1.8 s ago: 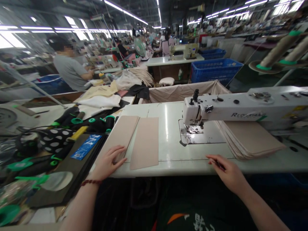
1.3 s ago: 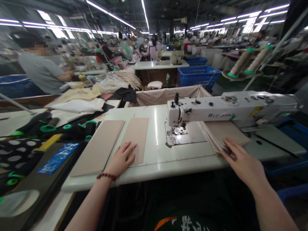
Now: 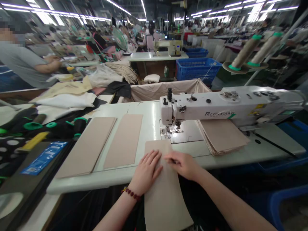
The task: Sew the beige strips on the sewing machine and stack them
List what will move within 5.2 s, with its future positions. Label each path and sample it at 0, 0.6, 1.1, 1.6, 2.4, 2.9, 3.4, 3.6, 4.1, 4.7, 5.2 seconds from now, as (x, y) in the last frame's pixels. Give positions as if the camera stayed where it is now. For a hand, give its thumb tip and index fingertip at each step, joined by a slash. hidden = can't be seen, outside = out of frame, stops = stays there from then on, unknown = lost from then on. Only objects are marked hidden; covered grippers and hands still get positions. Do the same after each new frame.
beige fabric strip: (164, 186) (161, 165) (161, 161) (161, 162) (160, 162) (159, 154) (158, 143) (158, 138) (157, 130) (155, 121) (155, 117)
thread snips: (174, 161) (175, 142) (174, 142) (174, 143) (175, 143) (175, 142) (175, 143) (175, 143) (175, 143) (175, 143) (179, 137)
left hand: (163, 168)/(165, 154) (164, 155)/(166, 142) (164, 154)/(166, 141) (164, 154)/(166, 141) (163, 152)/(165, 140) (162, 151)/(165, 141) (162, 150)/(165, 141) (162, 150)/(165, 141) (162, 150)/(165, 140) (163, 149)/(165, 137) (164, 141)/(164, 130)
right hand: (170, 164)/(165, 161) (176, 144)/(169, 136) (176, 144)/(169, 136) (176, 144)/(169, 136) (176, 144)/(169, 136) (177, 144)/(169, 136) (176, 144)/(169, 136) (176, 144)/(169, 136) (176, 144)/(169, 136) (177, 144)/(169, 136) (177, 138)/(176, 133)

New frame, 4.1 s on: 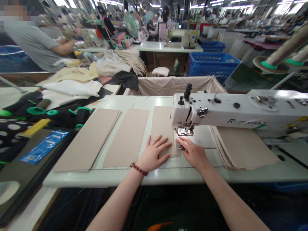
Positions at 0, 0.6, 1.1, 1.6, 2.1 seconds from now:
beige fabric strip: (165, 130) (163, 121) (164, 116) stops
thread snips: (183, 148) (184, 148) (189, 142) (192, 133) (191, 131)
left hand: (169, 155)/(173, 143) (171, 153)/(173, 140) (172, 144)/(172, 131) stops
right hand: (185, 149)/(177, 139) (186, 149)/(178, 139) (187, 142)/(186, 137) (191, 134)/(188, 133) (191, 129)/(189, 135)

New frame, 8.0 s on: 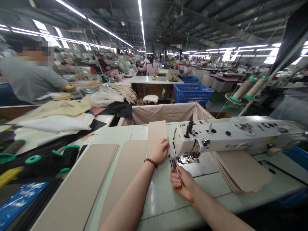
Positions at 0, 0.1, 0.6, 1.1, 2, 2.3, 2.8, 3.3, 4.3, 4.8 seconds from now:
beige fabric strip: (157, 137) (157, 136) outside outside outside outside outside (178, 201) (179, 209) (182, 210)
thread snips: (174, 167) (176, 175) (187, 189) (221, 204) (269, 209) (280, 203) (267, 202) (221, 213) (239, 223) (225, 218)
left hand: (166, 148)/(170, 150) (163, 145)/(167, 147) (122, 204)/(110, 204) (145, 179)/(139, 185) outside outside outside (163, 226)/(163, 226) (224, 215)/(225, 215) (223, 216)/(223, 218)
right hand: (176, 163)/(175, 170) (177, 167)/(174, 177) (182, 199)/(177, 170) (219, 221)/(218, 221) outside/(266, 229) (284, 225)/(275, 220) (267, 221)/(261, 217) (220, 219)/(213, 211) (237, 225)/(233, 224) (228, 224)/(229, 230)

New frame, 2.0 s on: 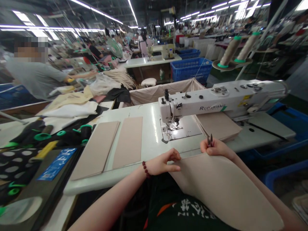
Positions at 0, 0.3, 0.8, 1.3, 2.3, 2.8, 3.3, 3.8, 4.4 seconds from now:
beige fabric strip: (221, 187) (206, 184) (190, 184) (157, 149) (157, 156) (158, 156) (162, 154) (143, 150) (101, 149)
thread snips: (210, 141) (221, 139) (214, 140) (189, 154) (203, 160) (195, 160) (197, 159) (191, 152) (187, 155)
left hand: (180, 169)/(181, 162) (171, 155)/(169, 159) (161, 157)/(159, 160) (145, 160)/(146, 160) (193, 157)/(195, 157) (191, 157)/(192, 158) (166, 147)/(163, 139) (133, 146)/(130, 146) (103, 139)/(96, 136)
right hand: (207, 152)/(207, 153) (217, 149)/(218, 150) (209, 149)/(211, 150) (186, 156)/(185, 154) (200, 160)/(199, 162) (196, 162)/(198, 166) (194, 160)/(194, 155) (189, 154)/(186, 146) (187, 155)/(183, 148)

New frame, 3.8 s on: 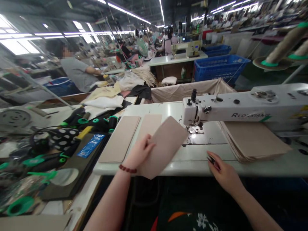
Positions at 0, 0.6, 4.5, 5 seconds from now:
beige fabric strip: (149, 127) (149, 127) hidden (179, 135)
beige fabric strip: (160, 148) (123, 138) stops
left hand: (153, 143)/(151, 143) (126, 130)/(121, 127) unknown

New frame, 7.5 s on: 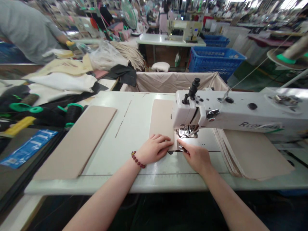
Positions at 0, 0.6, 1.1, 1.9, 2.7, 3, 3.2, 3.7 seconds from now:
beige fabric strip: (163, 123) (163, 115) (162, 115) (163, 115) (163, 115) (163, 115) (162, 115) (135, 155)
left hand: (168, 148)/(175, 144) (168, 144)/(173, 136) (168, 144)/(173, 134) (168, 144)/(173, 132) (168, 144)/(173, 132) (168, 144)/(173, 132) (169, 145)/(171, 132) (143, 196)/(140, 176)

